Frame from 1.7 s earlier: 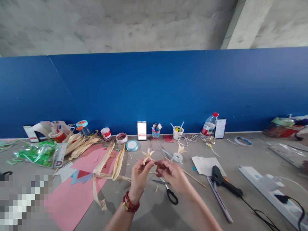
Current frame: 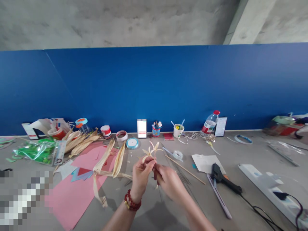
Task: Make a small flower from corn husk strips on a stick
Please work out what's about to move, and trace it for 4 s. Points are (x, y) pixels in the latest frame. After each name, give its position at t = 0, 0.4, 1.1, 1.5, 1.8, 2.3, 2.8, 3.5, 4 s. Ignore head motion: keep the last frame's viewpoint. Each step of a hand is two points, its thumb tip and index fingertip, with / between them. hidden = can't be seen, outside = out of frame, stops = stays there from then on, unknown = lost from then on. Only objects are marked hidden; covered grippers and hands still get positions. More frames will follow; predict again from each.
corn husk flower head: (148, 156) (149, 157) (148, 158) (146, 157) (146, 157) (147, 156) (143, 154) (147, 175) (143, 159)
corn husk flower on a thin stem: (155, 149) (155, 151) (154, 150) (151, 149) (151, 149) (151, 148) (161, 146) (166, 150) (169, 146)
left hand: (154, 160)/(154, 160) (153, 161)/(155, 163) (152, 161)/(154, 162) (152, 161)/(153, 162) (152, 160)/(153, 162) (153, 161)/(153, 162) (150, 159)/(147, 158) (153, 187)/(150, 186) (147, 169)/(145, 167)
right hand: (157, 171)/(154, 177) (156, 171)/(153, 176) (154, 170)/(153, 177) (156, 166)/(153, 169) (155, 165)/(153, 167) (157, 165)/(158, 168) (166, 165)/(165, 167) (170, 171)/(170, 174) (170, 163)/(170, 166)

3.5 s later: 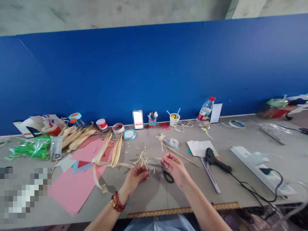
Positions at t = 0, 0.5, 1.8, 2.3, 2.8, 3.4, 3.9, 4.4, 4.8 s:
corn husk flower head: (143, 163) (139, 149) (147, 157) (149, 159) (147, 155) stops
corn husk flower on a thin stem: (161, 139) (164, 135) (162, 137) (161, 139) (161, 139) (154, 139) (154, 140) (155, 140) (156, 141)
left hand: (149, 173)/(147, 172) (143, 157)/(141, 156) (150, 163)/(148, 162) (149, 163)/(149, 163) (151, 162)/(149, 162) (150, 162)/(148, 162) (149, 163)/(148, 162) stops
right hand: (164, 157)/(165, 160) (165, 150)/(166, 153) (163, 153)/(165, 156) (162, 156)/(163, 159) (160, 156)/(161, 158) (154, 158)/(156, 159) (150, 160)/(152, 161) stops

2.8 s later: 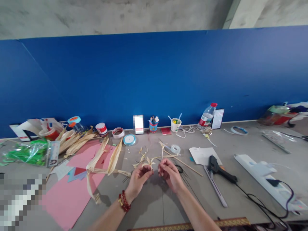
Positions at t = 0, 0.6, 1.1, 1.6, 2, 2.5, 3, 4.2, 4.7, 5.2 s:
corn husk flower on a thin stem: (163, 146) (156, 146) (156, 147) (157, 148) (158, 148) (158, 148) (157, 149) (168, 148) (173, 146) (172, 143)
left hand: (152, 171)/(150, 170) (151, 172)/(149, 170) (150, 173)/(149, 171) (150, 172)/(150, 171) (149, 171)/(149, 173) (148, 170)/(150, 174) (150, 172)/(149, 174) (153, 174)/(152, 173) (154, 178)/(149, 175) (150, 177)/(148, 175)
right hand: (162, 164)/(163, 166) (156, 167)/(158, 168) (151, 169)/(153, 170) (152, 169)/(153, 170) (151, 170)/(152, 170) (151, 169)/(152, 170) (151, 171)/(153, 171) (159, 165)/(159, 167) (163, 163)/(162, 168) (163, 161)/(162, 168)

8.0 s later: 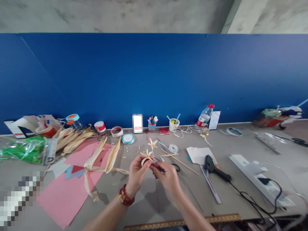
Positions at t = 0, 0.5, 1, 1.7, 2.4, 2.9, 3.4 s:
corn husk flower on a thin stem: (153, 145) (152, 148) (149, 148) (147, 150) (146, 147) (146, 146) (152, 149)
left hand: (151, 160)/(150, 161) (152, 163)/(151, 163) (151, 163)/(149, 163) (152, 166)/(151, 167) (150, 163)/(149, 165) (150, 162)/(149, 164) (152, 166)/(152, 167)
right hand: (151, 166)/(153, 173) (152, 167)/(155, 175) (152, 167)/(152, 169) (153, 168)/(156, 173) (153, 168)/(154, 172) (155, 166)/(155, 165) (154, 164)/(155, 168)

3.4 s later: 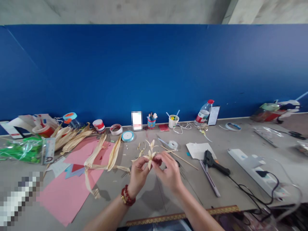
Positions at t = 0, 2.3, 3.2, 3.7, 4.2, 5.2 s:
corn husk flower head: (151, 158) (143, 159) (144, 159) (142, 159) (142, 159) (145, 160)
corn husk flower on a thin stem: (152, 146) (143, 146) (145, 146) (144, 146) (143, 146) (148, 147)
left hand: (152, 162)/(152, 163) (150, 162)/(147, 159) (150, 163)/(150, 162) (149, 162)/(149, 162) (148, 161)/(148, 162) (152, 162)/(151, 163)

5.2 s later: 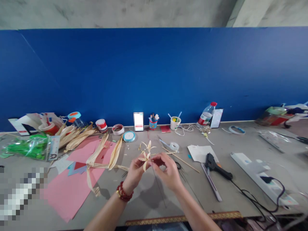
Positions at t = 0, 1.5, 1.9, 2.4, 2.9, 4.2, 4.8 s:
corn husk flower head: (146, 160) (146, 164) (146, 161) (147, 163) (147, 162) (142, 153) (141, 153)
corn husk flower on a thin stem: (149, 148) (150, 152) (152, 149) (154, 152) (152, 151) (146, 144) (144, 144)
left hand: (152, 163)/(151, 163) (152, 169)/(154, 171) (152, 166)/(154, 167) (152, 168)/(156, 167) (153, 167)/(154, 170) (147, 158)/(146, 163) (146, 157)/(145, 162)
right hand: (152, 163)/(151, 162) (151, 167)/(153, 165) (151, 165)/(155, 164) (152, 168)/(154, 166) (151, 166)/(155, 166) (179, 150)/(175, 147) (187, 143)/(180, 144)

